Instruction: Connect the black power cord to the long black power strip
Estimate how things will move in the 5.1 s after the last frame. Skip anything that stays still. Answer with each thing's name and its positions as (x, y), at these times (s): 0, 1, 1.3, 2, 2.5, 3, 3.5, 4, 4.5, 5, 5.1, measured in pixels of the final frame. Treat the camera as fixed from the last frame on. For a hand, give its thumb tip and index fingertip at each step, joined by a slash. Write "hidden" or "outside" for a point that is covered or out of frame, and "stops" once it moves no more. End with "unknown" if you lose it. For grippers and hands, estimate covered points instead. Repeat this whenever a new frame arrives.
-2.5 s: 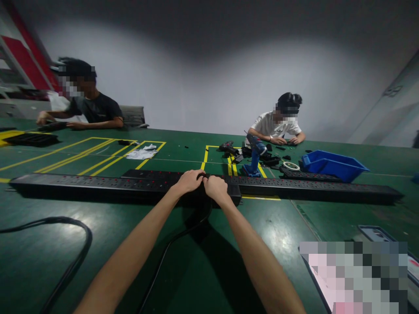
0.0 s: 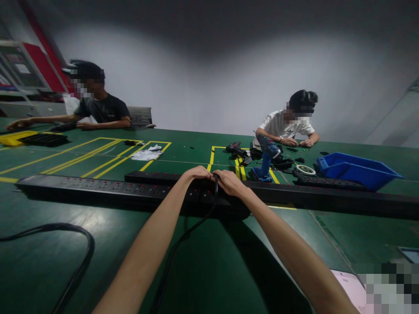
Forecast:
black power cord with plug: (192, 229) (197, 238) (200, 237) (199, 237) (196, 226) (197, 238) (197, 237) (200, 239) (199, 240) (202, 243) (204, 238)
right hand: (216, 179)/(213, 176) (213, 177)/(214, 181) (213, 182)/(213, 181) (215, 191)/(212, 178) (215, 182)/(214, 179) (217, 183)/(212, 178) (211, 178)/(211, 178) (210, 185)/(212, 181) (207, 181)/(212, 181) (263, 169)/(286, 147) (263, 160)/(277, 145)

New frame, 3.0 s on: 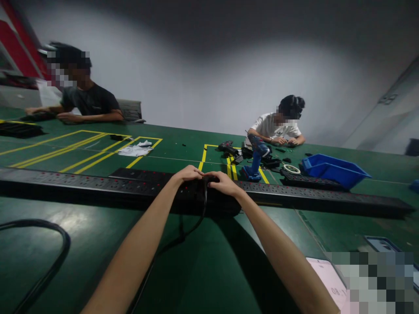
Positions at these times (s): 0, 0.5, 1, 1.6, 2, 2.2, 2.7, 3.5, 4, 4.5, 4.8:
black power cord with plug: (187, 234) (187, 233) (190, 235) (189, 235) (191, 235) (193, 230) (194, 232) (194, 247) (189, 248) stops
right hand: (209, 178)/(204, 174) (203, 173)/(203, 174) (202, 180)/(204, 177) (199, 176)/(204, 177) (252, 157)/(273, 137) (252, 149)/(266, 136) (218, 183)/(222, 173) (177, 217)/(172, 207) (262, 175)/(262, 181) (260, 175)/(261, 183) (257, 174)/(258, 182)

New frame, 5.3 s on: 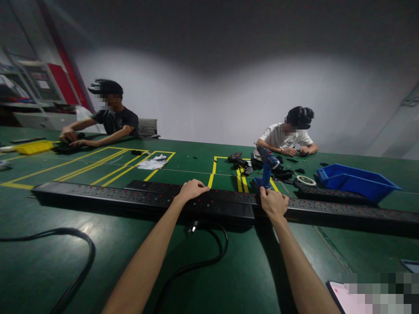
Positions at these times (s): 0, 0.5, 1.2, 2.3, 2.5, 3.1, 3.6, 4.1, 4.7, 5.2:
black power cord with plug: (202, 264) (202, 264) (202, 264) (202, 264) (202, 264) (202, 264) (202, 264) (202, 264) (202, 264) (204, 277)
right hand: (262, 187)/(264, 195) (261, 187)/(262, 194) (261, 187)/(261, 194) (258, 188)/(259, 194) (239, 193)/(244, 194) (236, 205)/(235, 199) (238, 203)/(236, 198) (240, 203)/(237, 199) (214, 222)/(213, 219) (209, 232)/(206, 224)

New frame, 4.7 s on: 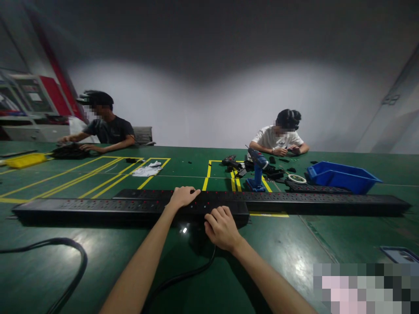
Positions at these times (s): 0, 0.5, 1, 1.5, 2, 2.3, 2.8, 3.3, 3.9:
black power cord with plug: (196, 271) (197, 277) (201, 265) (194, 259) (187, 239) (189, 237) (191, 237) (190, 237) (196, 245)
left hand: (200, 190)/(196, 192) (199, 190)/(197, 192) (198, 193)/(206, 188) (201, 206)/(207, 205) (208, 192)/(213, 182) (211, 192)/(214, 183) (211, 193)/(213, 184) (211, 194)/(214, 185) (211, 195)/(217, 188)
right hand: (206, 223)/(205, 220) (202, 233)/(199, 226) (211, 213)/(209, 199) (204, 205)/(204, 199) (183, 254)/(184, 252) (185, 253)/(186, 252) (185, 255)/(187, 254) (187, 254)/(185, 251) (220, 214)/(219, 215)

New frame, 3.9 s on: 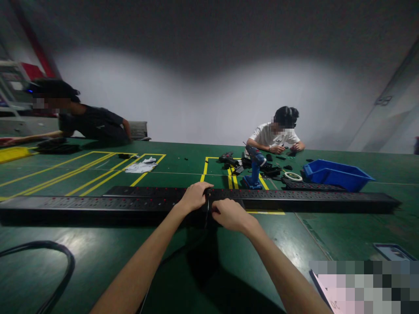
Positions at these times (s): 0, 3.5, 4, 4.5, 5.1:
left hand: (208, 193)/(214, 185) (216, 177)/(211, 178) (217, 179)/(216, 181) (199, 185)/(203, 186) (198, 190)/(204, 188)

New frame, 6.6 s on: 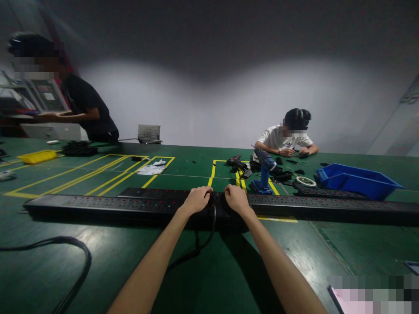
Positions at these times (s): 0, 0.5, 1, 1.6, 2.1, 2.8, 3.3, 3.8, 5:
black power cord with plug: (198, 251) (198, 251) (198, 250) (198, 250) (200, 249) (199, 249) (197, 249) (199, 251) (199, 260)
right hand: (228, 191)/(227, 191) (226, 190)/(224, 191) (221, 196)/(216, 190) (216, 202)/(214, 191) (217, 202)/(214, 192) (216, 202)/(214, 192) (217, 200)/(213, 193) (218, 200)/(212, 192) (216, 204)/(209, 193)

